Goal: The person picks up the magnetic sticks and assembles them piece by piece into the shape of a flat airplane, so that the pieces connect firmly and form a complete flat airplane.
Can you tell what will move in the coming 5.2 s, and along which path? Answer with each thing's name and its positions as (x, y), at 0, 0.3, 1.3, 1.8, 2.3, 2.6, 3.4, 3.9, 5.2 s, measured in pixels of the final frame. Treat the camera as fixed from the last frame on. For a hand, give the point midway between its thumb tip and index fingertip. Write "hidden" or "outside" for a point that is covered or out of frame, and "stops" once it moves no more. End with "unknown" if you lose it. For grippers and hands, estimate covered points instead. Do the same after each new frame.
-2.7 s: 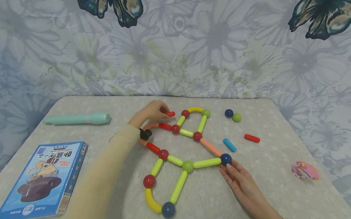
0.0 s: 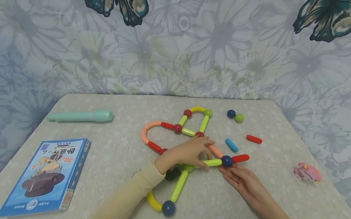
green magnetic ball: (239, 118) (239, 118) (239, 118) (239, 120) (250, 156) stops
light blue magnetic stick: (231, 145) (231, 145) (231, 145) (231, 145) (231, 145) (231, 145) (231, 145) (233, 143) (236, 175)
right hand: (224, 164) (227, 168) (239, 109) (234, 118) (246, 151) (245, 153) (232, 143) (229, 143) (231, 174)

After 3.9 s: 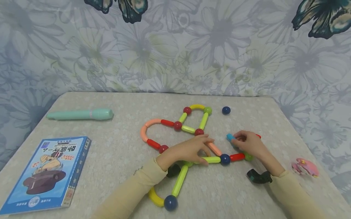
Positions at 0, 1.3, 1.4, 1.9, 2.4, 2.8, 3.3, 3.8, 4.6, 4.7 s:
light blue magnetic stick: (233, 140) (236, 171) (235, 170) (235, 169) (238, 169) stops
dark blue magnetic ball: (226, 110) (226, 110) (226, 110) (226, 110) (226, 110) (226, 110) (227, 109) (223, 110) (256, 179) (255, 180)
right hand: (229, 139) (232, 171) (231, 170) (233, 171) (254, 131) (246, 132) (225, 110) (220, 108) (251, 177) (249, 177)

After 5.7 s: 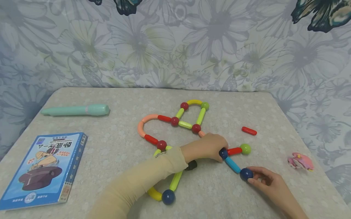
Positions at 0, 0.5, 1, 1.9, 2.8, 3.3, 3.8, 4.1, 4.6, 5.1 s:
short red magnetic stick: (249, 131) (249, 131) (249, 131) (251, 130) (250, 161) (248, 162) (248, 160) (248, 161) (246, 159) (246, 155)
left hand: (220, 157) (220, 156) (224, 157) (226, 157) (226, 157) (227, 156) (229, 157) (229, 158) (231, 156) (227, 150)
right hand: (242, 172) (243, 170) (244, 168) (245, 131) (246, 157) (245, 159) (244, 157) (243, 158) (242, 157) (242, 153)

